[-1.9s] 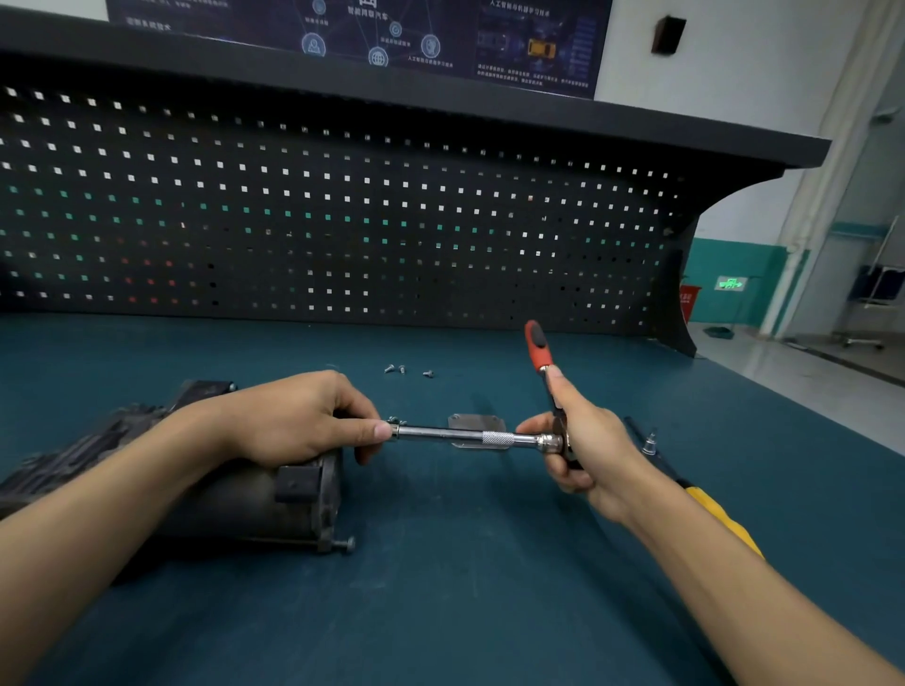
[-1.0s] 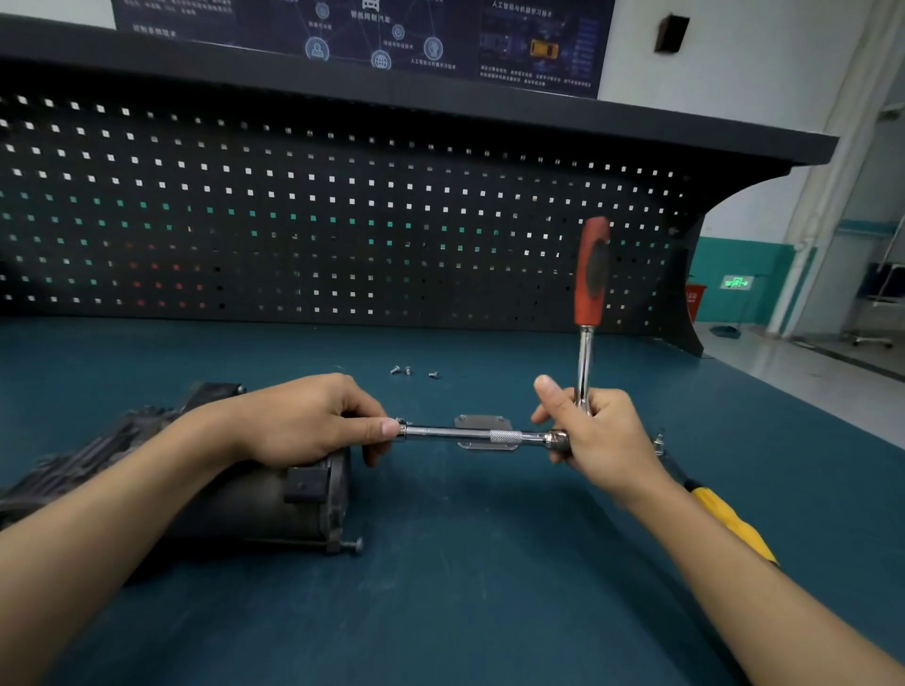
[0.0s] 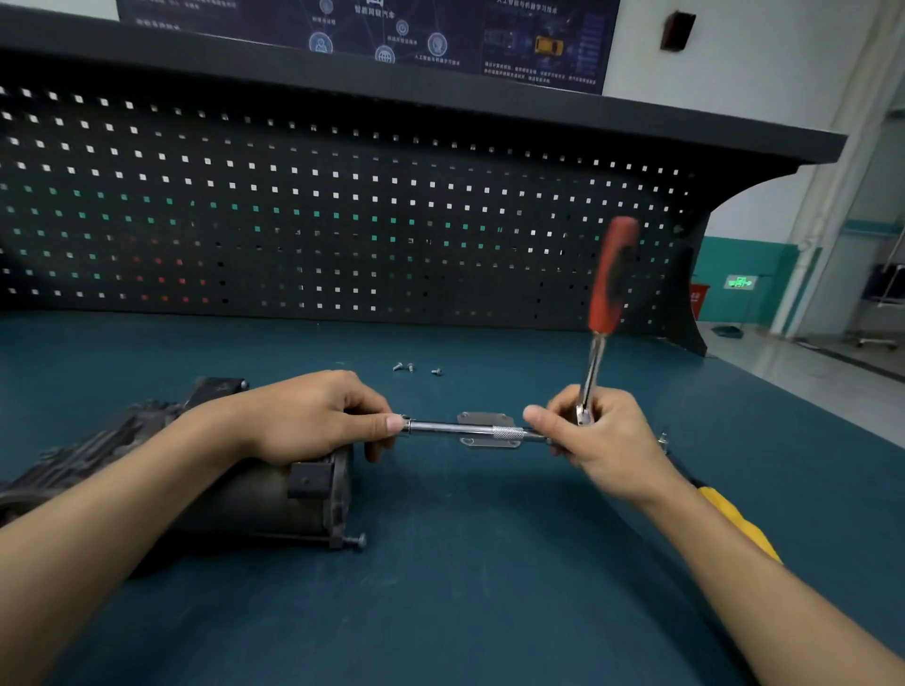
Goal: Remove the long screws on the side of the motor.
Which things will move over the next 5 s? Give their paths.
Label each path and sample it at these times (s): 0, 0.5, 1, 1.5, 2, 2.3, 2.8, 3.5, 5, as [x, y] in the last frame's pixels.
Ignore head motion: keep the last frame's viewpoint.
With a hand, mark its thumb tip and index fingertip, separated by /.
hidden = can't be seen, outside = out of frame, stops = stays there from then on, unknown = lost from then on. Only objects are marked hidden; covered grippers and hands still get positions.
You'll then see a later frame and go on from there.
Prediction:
red-handled ratchet wrench with extension bar: [583, 421] [570, 434] [566, 439] [585, 419] [568, 446] [565, 449] [588, 414] [565, 443] [564, 438]
right hand: [525, 409]/[546, 431] [537, 379]/[533, 409] [541, 383]/[552, 419] [520, 407]/[574, 435] [539, 387]/[561, 432] [530, 394]/[560, 434] [529, 397]/[578, 427] [544, 377]/[559, 431] [531, 378]/[561, 422]

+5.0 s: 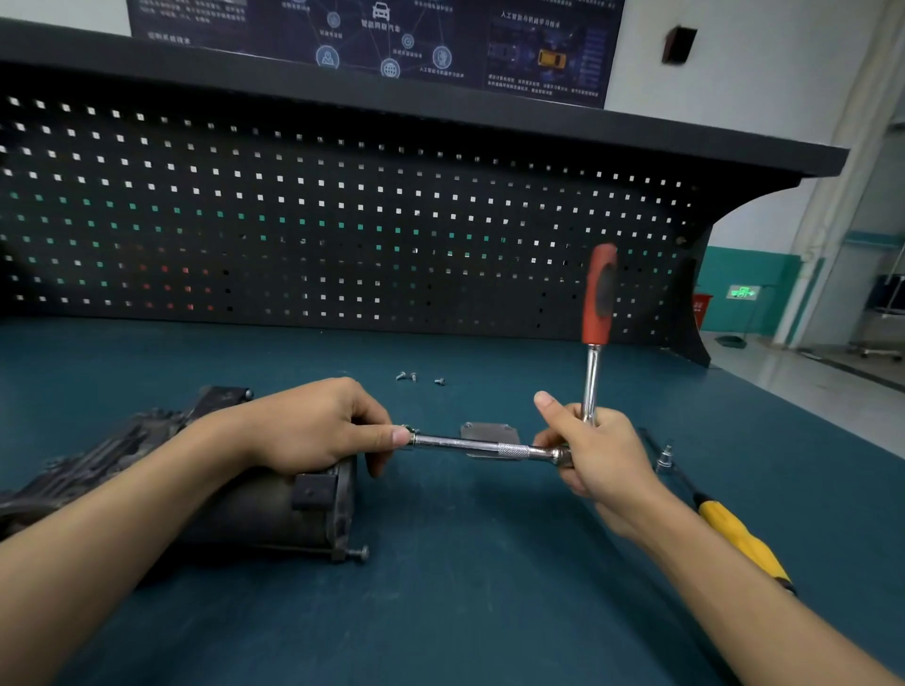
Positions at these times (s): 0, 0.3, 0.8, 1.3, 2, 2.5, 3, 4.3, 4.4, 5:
red-handled ratchet wrench with extension bar: [568, 451] [565, 461] [589, 429] [565, 457] [566, 456] [567, 454] [571, 463] [574, 457] [574, 456] [583, 431]
right hand: [535, 390]/[565, 434] [532, 404]/[561, 441] [523, 419]/[578, 451] [538, 396]/[570, 439] [521, 416]/[568, 446] [541, 382]/[569, 439] [534, 410]/[554, 445] [535, 410]/[561, 445] [532, 405]/[563, 450] [525, 420]/[528, 434]

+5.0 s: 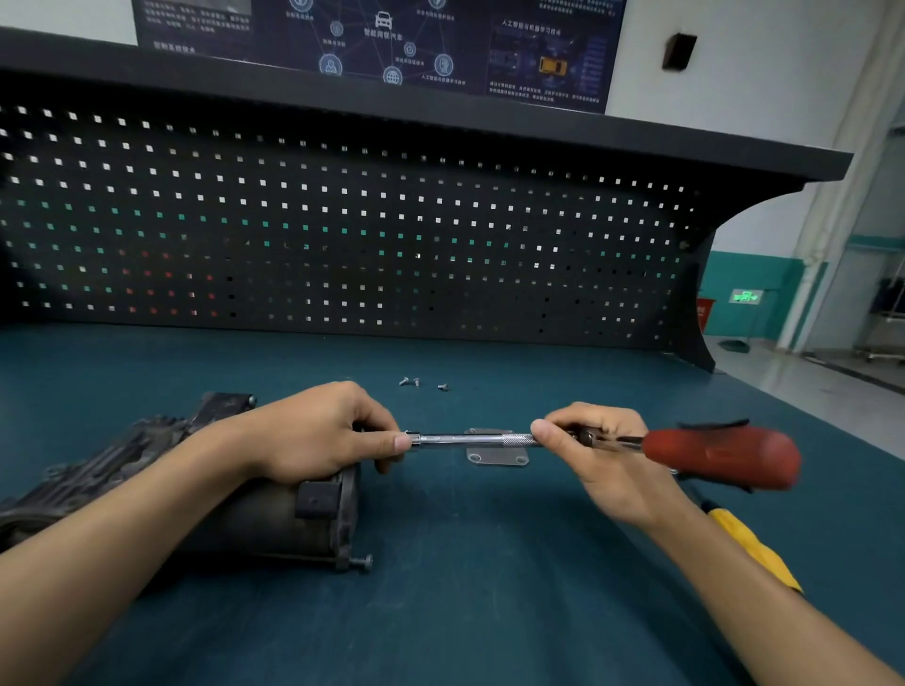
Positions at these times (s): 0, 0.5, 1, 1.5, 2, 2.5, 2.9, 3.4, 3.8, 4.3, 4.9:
red-handled ratchet wrench with extension bar: [590, 437] [580, 469] [579, 471] [584, 440] [580, 468] [578, 468] [596, 438] [597, 433] [579, 470] [578, 469] [592, 432]
left hand: [419, 439]/[401, 464] [418, 447]/[397, 467] [417, 451]/[400, 467] [421, 448]/[402, 467] [420, 453]/[404, 465] [415, 457]/[400, 468] [427, 450]/[397, 474] [424, 443]/[404, 474] [420, 448]/[405, 470] [420, 452]/[404, 470] [423, 433]/[400, 476]
right hand: [530, 426]/[533, 440] [556, 388]/[540, 464] [528, 430]/[544, 471] [522, 449]/[533, 442] [552, 384]/[531, 459] [550, 392]/[541, 454] [544, 407]/[553, 443] [546, 395]/[542, 440] [543, 401]/[539, 466] [535, 425]/[550, 476] [532, 423]/[536, 431]

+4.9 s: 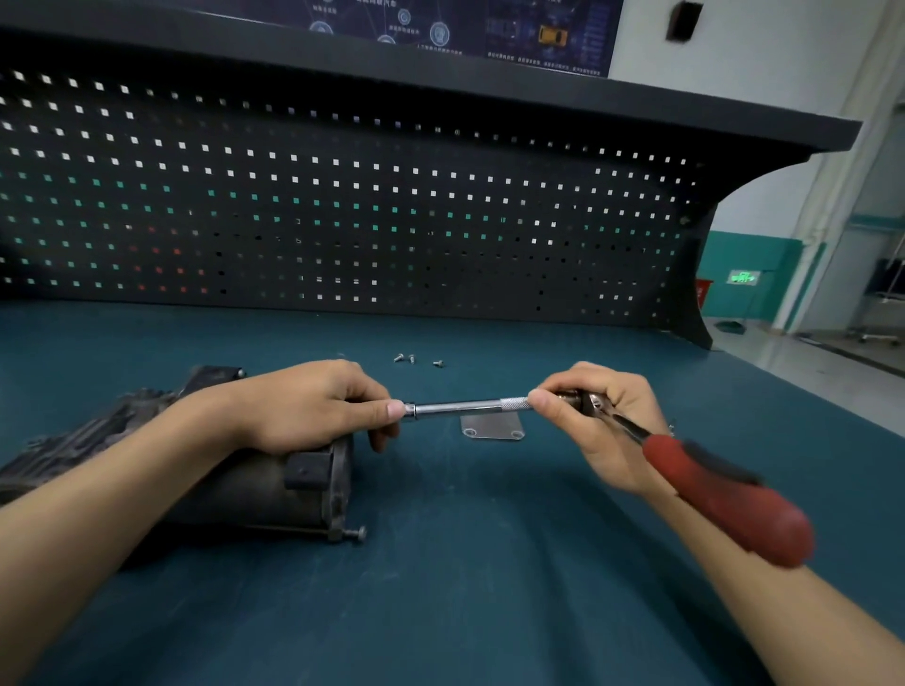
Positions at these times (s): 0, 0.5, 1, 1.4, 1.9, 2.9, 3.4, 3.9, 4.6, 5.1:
red-handled ratchet wrench with extension bar: [590, 403] [577, 439] [569, 443] [585, 415] [588, 409] [579, 442] [587, 416] [575, 427] [579, 442] [589, 413]
left hand: [417, 404]/[394, 449] [413, 418]/[400, 441] [417, 426]/[399, 440] [420, 403]/[395, 449] [415, 411]/[398, 441] [411, 427]/[390, 441] [419, 409]/[396, 445] [412, 411]/[400, 440] [407, 430]/[400, 434] [415, 411]/[391, 450]
right hand: [529, 395]/[532, 403] [550, 359]/[540, 437] [527, 386]/[536, 435] [516, 417]/[527, 422] [525, 396]/[533, 419] [533, 379]/[538, 440] [521, 419]/[530, 419] [543, 370]/[545, 430] [533, 385]/[534, 446] [517, 429]/[531, 419]

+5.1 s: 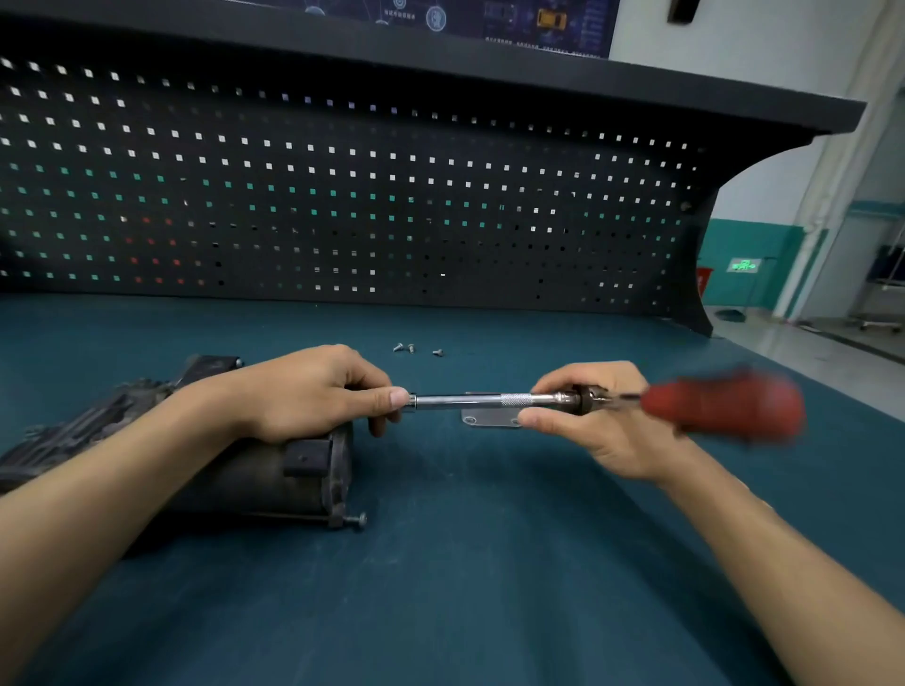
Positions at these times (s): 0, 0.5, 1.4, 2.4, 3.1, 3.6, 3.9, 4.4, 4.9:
red-handled ratchet wrench with extension bar: [588, 399] [588, 396] [588, 409] [583, 417] [582, 407] [589, 393] [581, 423] [581, 424] [586, 396]
right hand: [516, 416]/[530, 406] [519, 388]/[541, 422] [520, 421]/[532, 423] [565, 323]/[534, 415] [523, 419]/[532, 416] [520, 398]/[529, 404] [537, 355]/[539, 421] [532, 369]/[536, 416] [523, 413]/[529, 396]

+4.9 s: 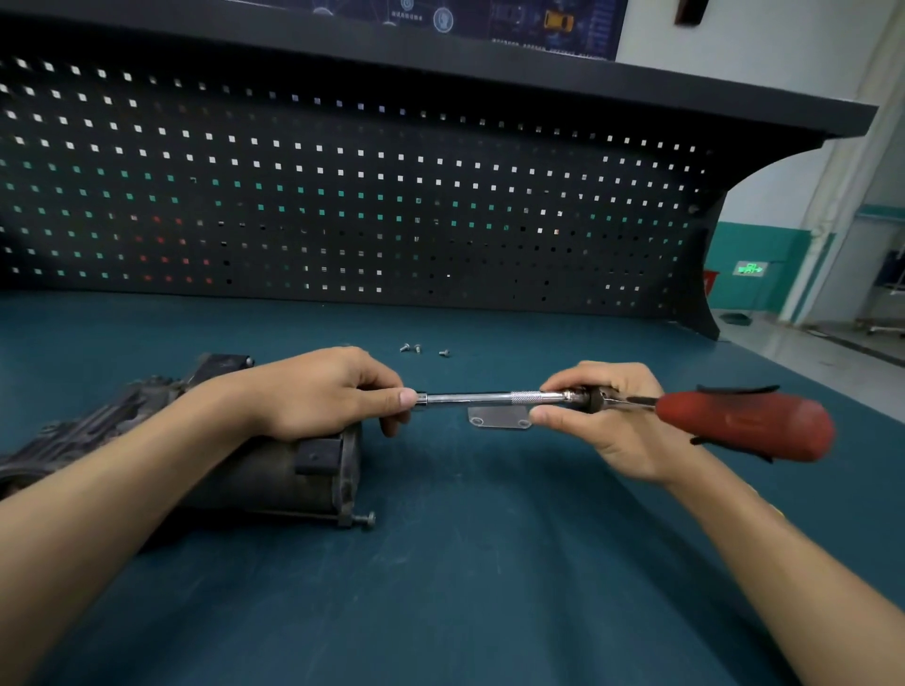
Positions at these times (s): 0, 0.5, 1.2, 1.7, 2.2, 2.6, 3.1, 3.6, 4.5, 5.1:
red-handled ratchet wrench with extension bar: [595, 399] [585, 412] [589, 432] [600, 405] [597, 402] [590, 432] [587, 437] [594, 408] [595, 396] [592, 429]
right hand: [531, 415]/[537, 398] [552, 356]/[554, 416] [543, 384]/[546, 450] [532, 407]/[544, 420] [527, 411]/[540, 416] [540, 365]/[543, 436] [532, 384]/[542, 440] [529, 423]/[540, 419] [531, 413]/[543, 406] [540, 384]/[540, 443]

